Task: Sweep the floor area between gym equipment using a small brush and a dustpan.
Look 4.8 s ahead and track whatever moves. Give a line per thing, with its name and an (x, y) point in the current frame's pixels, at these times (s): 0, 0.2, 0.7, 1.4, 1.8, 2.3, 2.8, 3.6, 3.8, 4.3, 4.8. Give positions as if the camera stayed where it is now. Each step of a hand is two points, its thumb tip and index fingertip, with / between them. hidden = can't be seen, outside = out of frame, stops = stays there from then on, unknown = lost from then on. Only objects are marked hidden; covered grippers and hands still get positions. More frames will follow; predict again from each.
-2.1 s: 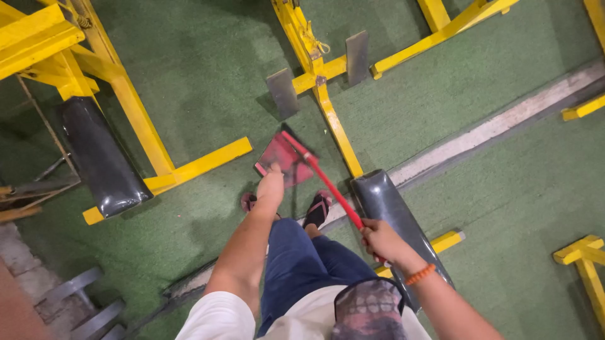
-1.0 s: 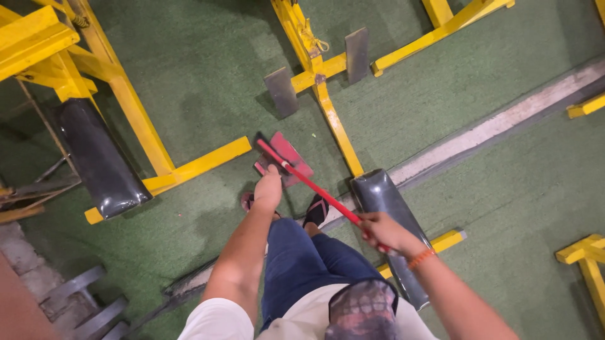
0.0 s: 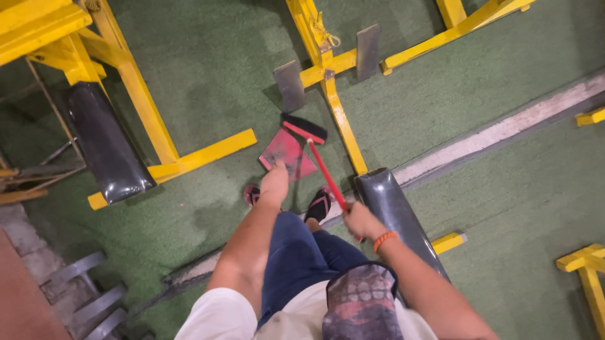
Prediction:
red brush with black bristles: (318, 159) (311, 177) (316, 172) (323, 203) (260, 224) (288, 230) (287, 224) (323, 176) (330, 155) (299, 191) (298, 177)
red dustpan: (287, 156) (288, 155) (287, 156) (261, 172) (262, 171) (262, 175) (261, 178) (282, 155) (282, 154) (280, 156) (263, 153)
left hand: (280, 171)/(277, 166) (283, 173)/(277, 166) (281, 173)/(277, 167) (247, 180)/(247, 177) (250, 185)/(252, 182) (248, 190)/(251, 188) (236, 177)/(237, 169) (263, 173)/(263, 168) (259, 173)/(260, 166) (266, 171)/(260, 166) (228, 156)/(224, 146)
right hand: (342, 214)/(340, 216) (368, 217)/(361, 216) (334, 230)/(333, 234) (315, 260)/(309, 260) (280, 294)/(272, 292) (266, 280)/(269, 277) (296, 289)/(294, 278) (360, 224)/(356, 222) (347, 216)/(344, 219) (336, 240)/(332, 243) (354, 228)/(348, 231)

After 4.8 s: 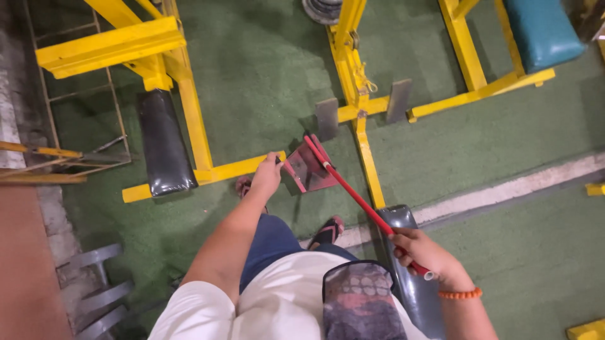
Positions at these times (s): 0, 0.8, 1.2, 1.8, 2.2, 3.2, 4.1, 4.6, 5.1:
red brush with black bristles: (347, 188) (240, 112) (238, 78) (228, 1) (217, 21) (199, 56) (215, 75) (257, 55) (259, 89)
red dustpan: (310, 167) (211, 107) (201, 107) (198, 94) (196, 95) (188, 92) (192, 92) (197, 92) (202, 90)
left hand: (280, 165)/(277, 157) (199, 117)/(198, 113) (187, 118)/(186, 118) (188, 98)/(184, 101) (188, 94)/(183, 100) (177, 93)/(173, 99) (190, 86)/(187, 91) (177, 98)/(175, 97) (197, 100)/(194, 98)
right hand: (394, 237)/(386, 240) (264, 155)/(267, 156) (269, 113)/(271, 116) (269, 19)/(269, 26) (248, 55)/(252, 59) (237, 86)/(240, 88) (248, 96)/(258, 100) (304, 75)/(302, 80) (261, 136)/(263, 140)

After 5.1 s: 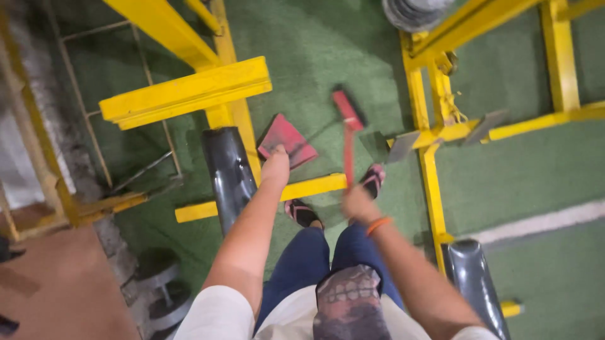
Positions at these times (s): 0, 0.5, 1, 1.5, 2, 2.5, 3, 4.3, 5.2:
red brush with black bristles: (349, 140) (354, 164) (327, 176) (373, 154) (302, 191) (352, 193) (422, 150) (433, 65) (432, 20)
red dustpan: (286, 144) (287, 145) (288, 148) (284, 151) (281, 154) (304, 167) (358, 117) (380, 34) outside
left hand: (282, 156)/(277, 152) (283, 165)/(277, 160) (286, 169)/(279, 162) (286, 173)/(276, 168) (276, 176)/(270, 168) (291, 166)/(287, 159) (339, 120)/(333, 113) (370, 11)/(367, 7) outside
right hand: (352, 196)/(354, 201) (387, 232)/(382, 220) (325, 233)/(328, 233) (384, 207)/(379, 208) (334, 244)/(328, 237) (389, 255)/(384, 238) (460, 198)/(449, 187) (468, 115)/(454, 122) (448, 64)/(436, 76)

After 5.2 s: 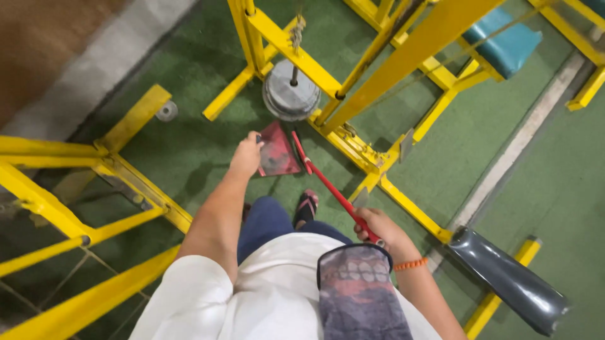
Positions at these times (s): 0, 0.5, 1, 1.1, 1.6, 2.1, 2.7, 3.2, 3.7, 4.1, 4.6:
red brush with black bristles: (325, 181) (290, 159) (269, 160) (270, 158) (267, 151) (282, 161) (276, 144) (265, 166) (256, 128) (253, 151) (246, 130)
red dustpan: (278, 151) (266, 131) (248, 120) (245, 116) (244, 109) (240, 100) (243, 97) (241, 96) (239, 92) stops
left hand: (261, 143)/(258, 138) (247, 121)/(247, 117) (233, 119)/(234, 108) (228, 111)/(230, 105) (222, 95)/(222, 92) (227, 82)/(230, 78) (216, 94)/(235, 75) (218, 99)/(238, 79) (214, 94)/(235, 74) stops
right hand: (355, 208)/(354, 214) (304, 194)/(301, 201) (274, 199)/(269, 206) (274, 197)/(269, 203) (261, 188)/(256, 194) (266, 195)/(259, 197) (224, 160)/(229, 167) (243, 203)/(239, 204) (210, 151)/(213, 158) (232, 195)/(235, 194) (207, 154)/(208, 161)

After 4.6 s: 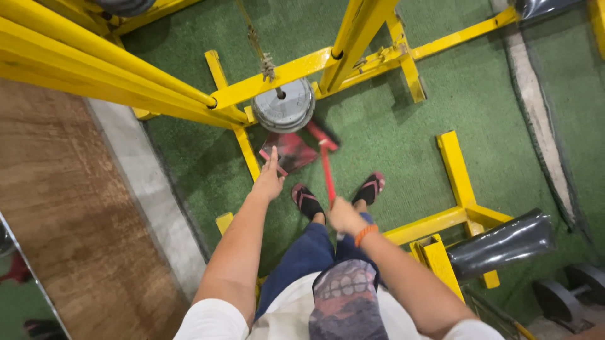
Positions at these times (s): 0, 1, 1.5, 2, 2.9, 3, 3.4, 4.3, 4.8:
red brush with black bristles: (326, 163) (465, 189) (361, 172) (432, 154) (417, 140) (428, 135) (389, 127) (393, 135) (412, 144)
red dustpan: (288, 152) (332, 153) (337, 146) (337, 142) (334, 139) (335, 139) (340, 138) (340, 145) (341, 146)
left hand: (282, 176)/(273, 147) (307, 164)/(306, 159) (322, 157)/(323, 149) (312, 152)/(313, 149) (316, 162)/(316, 152) (316, 161)/(319, 151) (321, 185)/(315, 160) (319, 191)/(315, 163) (326, 196)/(321, 163)
right hand: (334, 210)/(338, 212) (466, 219)/(463, 226) (346, 226)/(347, 225) (421, 193)/(415, 197) (428, 182)/(422, 190) (429, 167)/(426, 178) (372, 181)/(378, 179) (380, 189)/(386, 184) (439, 199)/(433, 190)

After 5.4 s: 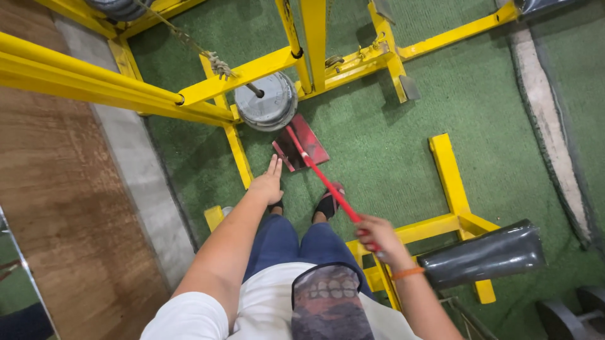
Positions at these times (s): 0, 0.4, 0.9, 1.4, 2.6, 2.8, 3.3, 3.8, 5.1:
red brush with black bristles: (320, 176) (407, 164) (324, 176) (373, 189) (375, 220) (339, 197) (317, 197) (333, 189) (295, 176)
red dustpan: (300, 144) (300, 147) (300, 147) (284, 148) (276, 150) (280, 149) (277, 148) (276, 147) (281, 147)
left hand: (281, 194)/(278, 161) (277, 193)/(275, 161) (281, 189)/(281, 157) (261, 188)/(271, 158) (249, 184)/(267, 159) (254, 184)/(271, 159) (255, 183)/(273, 159) (251, 180)/(272, 160) (269, 186)/(277, 156)
right hand: (358, 225)/(356, 215) (408, 212)/(402, 211) (331, 223)/(327, 220) (377, 252)/(375, 253) (345, 243)/(343, 244) (311, 229)/(311, 228) (318, 261)/(320, 256) (309, 220)/(307, 224) (314, 224)/(313, 217)

